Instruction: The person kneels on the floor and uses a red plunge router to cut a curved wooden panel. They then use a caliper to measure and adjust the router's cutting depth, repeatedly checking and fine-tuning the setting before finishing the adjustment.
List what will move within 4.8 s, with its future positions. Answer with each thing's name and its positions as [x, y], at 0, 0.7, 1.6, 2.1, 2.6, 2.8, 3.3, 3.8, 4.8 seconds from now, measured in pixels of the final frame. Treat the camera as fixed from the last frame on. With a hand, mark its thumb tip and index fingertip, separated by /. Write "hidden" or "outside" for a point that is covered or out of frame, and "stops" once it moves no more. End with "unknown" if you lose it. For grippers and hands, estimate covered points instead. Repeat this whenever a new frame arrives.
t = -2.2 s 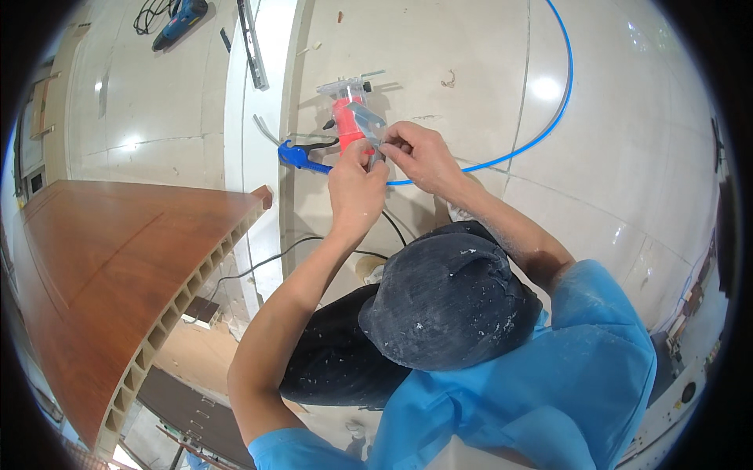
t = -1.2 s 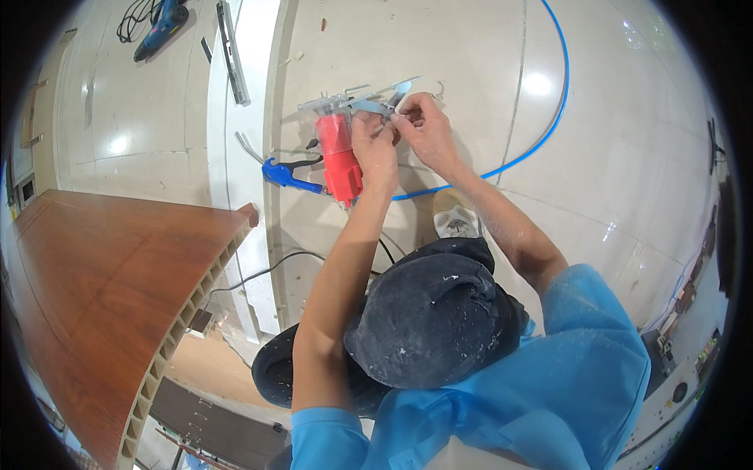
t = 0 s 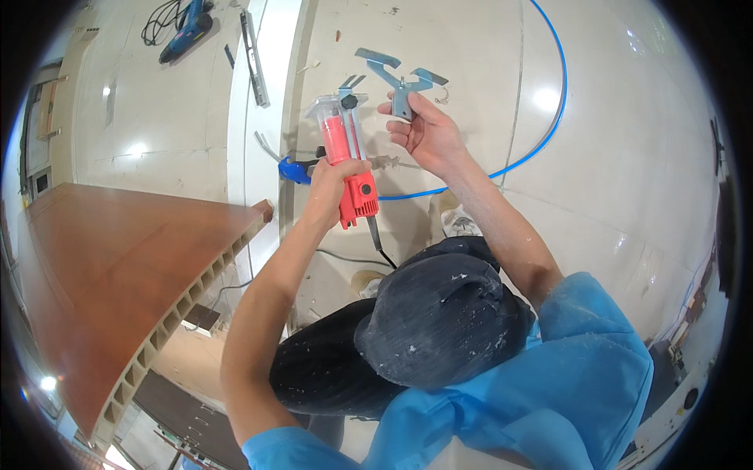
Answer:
red trim router: [347, 162] [340, 212] [358, 215] [361, 213] [363, 211] [362, 211] [357, 217] [364, 218] [366, 213]
Y-shaped metal edge guide: [401, 86] [373, 118] [374, 126] [380, 127] [378, 132] [381, 127] [394, 128] [401, 113] [417, 114]
left hand: [364, 164]/[360, 163] [366, 202]/[361, 196] [391, 207]/[371, 206] [398, 209]/[367, 208] [398, 209]/[365, 208] [398, 209]/[368, 208] [391, 207]/[378, 208] stops
right hand: [410, 96]/[395, 98] [390, 132]/[377, 135] [388, 132]/[381, 145] [388, 135]/[385, 150] [397, 137]/[396, 150] [400, 137]/[400, 152] [414, 133]/[413, 145] [415, 122]/[413, 132] [423, 130]/[418, 133]

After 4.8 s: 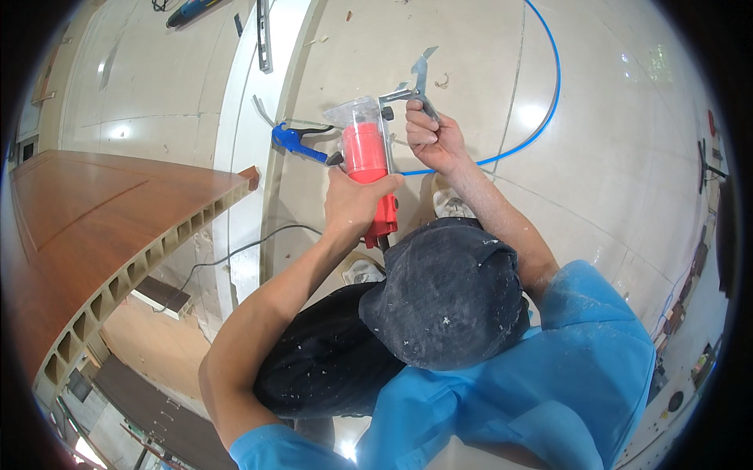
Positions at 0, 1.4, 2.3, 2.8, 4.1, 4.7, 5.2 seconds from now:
red trim router: [368, 168] [352, 162] [340, 156] [345, 156] [349, 126] stops
Y-shaped metal edge guide: [421, 89] [401, 107] [410, 117] [394, 124] [381, 128] [376, 123] [377, 117]
left hand: [391, 179]/[374, 181] [375, 181]/[339, 166] [360, 173]/[330, 166] [367, 171]/[328, 164] [381, 145]/[379, 134] [381, 142]/[382, 134] [381, 137]/[382, 135]
right hand: [425, 105]/[420, 106] [416, 110]/[416, 122] [423, 114]/[422, 128] [406, 119]/[406, 132] [385, 136]/[390, 137] [391, 137]/[389, 128] [389, 130]/[394, 127]

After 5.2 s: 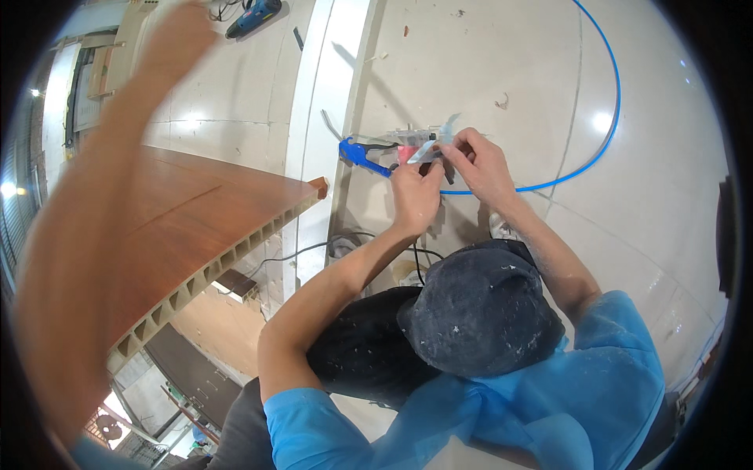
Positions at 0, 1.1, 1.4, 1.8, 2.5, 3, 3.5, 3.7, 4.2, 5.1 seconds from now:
Y-shaped metal edge guide: [435, 141] [435, 143] [433, 147] [431, 146] [428, 145] [429, 142] [432, 142] [428, 145] [431, 150] [442, 162]
right hand: [447, 155]/[452, 151] [447, 158]/[449, 157] [449, 158]/[451, 155] [450, 157]/[449, 154] [442, 151]/[445, 150] [442, 155]/[443, 159] [442, 158]/[445, 157] [438, 158]/[443, 152] [440, 160]/[445, 156] [447, 176]/[445, 155]

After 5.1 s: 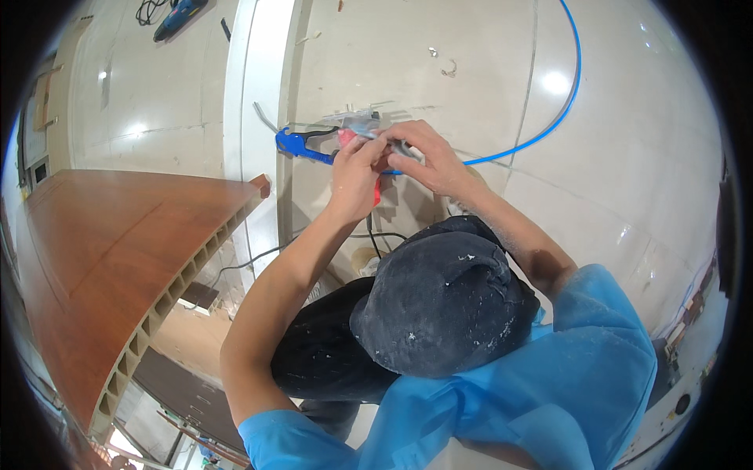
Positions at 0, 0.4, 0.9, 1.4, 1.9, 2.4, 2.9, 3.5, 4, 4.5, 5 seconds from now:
red trim router: [348, 139] [348, 139] [348, 139] [359, 157] [360, 162] [348, 197] [308, 276] [311, 306] [324, 278] [322, 259] [326, 226]
Y-shaped metal edge guide: [388, 142] [396, 103] [402, 105] [431, 89] [414, 90] [399, 81] [363, 91] [360, 94] [362, 99] [374, 89] [412, 75]
left hand: [382, 141]/[387, 134] [403, 119]/[399, 110] [403, 124]/[396, 118] [372, 164]/[337, 162] [377, 162]/[361, 158] [363, 165]/[361, 169] [344, 172]/[351, 181] [351, 172]/[359, 180] [354, 168]/[363, 178] [352, 165]/[361, 175] [338, 175]/[347, 180]
right hand: [395, 157]/[391, 134] [415, 128]/[407, 111] [416, 113]/[415, 107] [433, 92]/[433, 82] [420, 101]/[420, 93] [406, 93]/[408, 82] [372, 107]/[373, 93] [373, 110]/[373, 94] [382, 109]/[382, 98] [390, 100]/[395, 92] [430, 71]/[420, 56]

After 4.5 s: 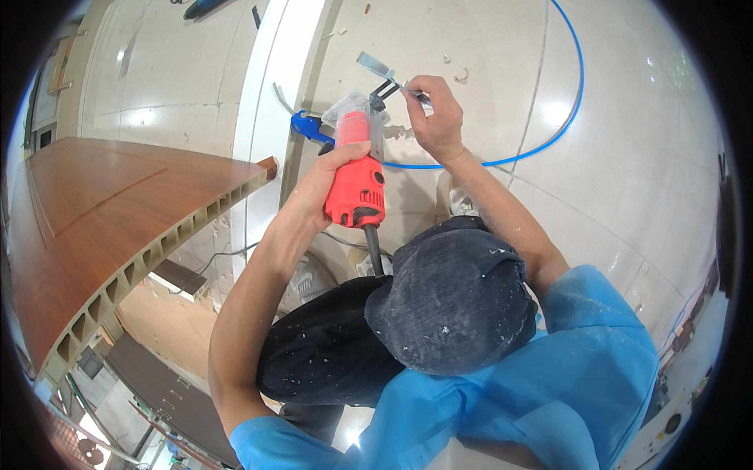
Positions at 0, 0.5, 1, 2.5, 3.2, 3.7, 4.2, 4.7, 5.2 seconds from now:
red trim router: [355, 163] [347, 163] [351, 164] [356, 167] [382, 159] [374, 158] [362, 158] [363, 162] [368, 162]
Y-shaped metal edge guide: [393, 81] [429, 75] [414, 90] [411, 86] [401, 90] [397, 93] [396, 93] [396, 93] [405, 91]
left hand: [367, 143]/[372, 158] [352, 154]/[357, 164] [359, 162]/[361, 167] [362, 172]/[365, 166] [402, 150]/[402, 163] [387, 147]/[391, 161] [357, 156]/[369, 165] [361, 163]/[370, 166] [373, 166]/[372, 161]
right hand: [407, 93]/[413, 85] [445, 73]/[437, 60] [432, 85]/[413, 70] [429, 112]/[432, 103] [416, 105]/[422, 102] [408, 111]/[413, 102] [403, 111]/[406, 93] [409, 110]/[411, 100] [432, 117]/[425, 102]

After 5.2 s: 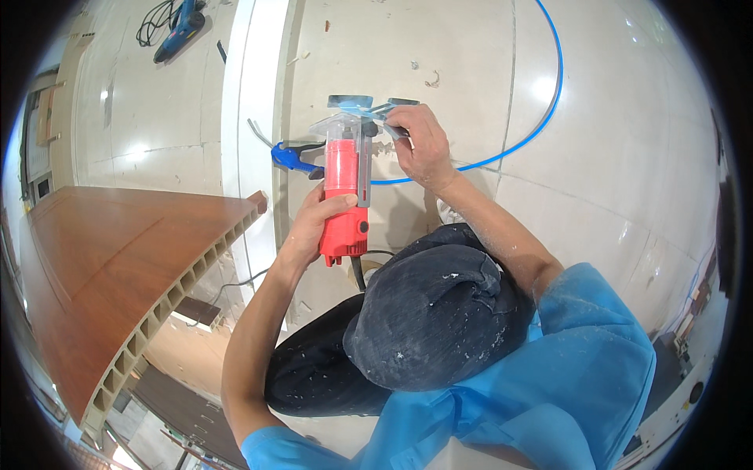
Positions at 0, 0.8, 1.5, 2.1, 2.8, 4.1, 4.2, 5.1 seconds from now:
red trim router: [346, 190] [346, 192] [350, 194] [344, 192] [340, 196] [339, 188] [340, 189] [349, 174]
Y-shaped metal edge guide: [372, 112] [417, 95] [401, 106] [403, 121] [399, 123] [413, 126] [414, 126] [435, 110]
left hand: [351, 194]/[353, 185] [357, 191]/[354, 188] [361, 190]/[361, 193] [353, 189]/[356, 193] [354, 195]/[352, 198] [348, 178]/[353, 189] [350, 178]/[354, 189] [364, 176]/[362, 176]
right hand: [405, 133]/[393, 121] [424, 93]/[427, 88] [413, 101]/[414, 98] [409, 110]/[402, 100] [408, 126]/[381, 98] [435, 115]/[417, 117] [436, 115]/[416, 115] [449, 108]/[450, 100]

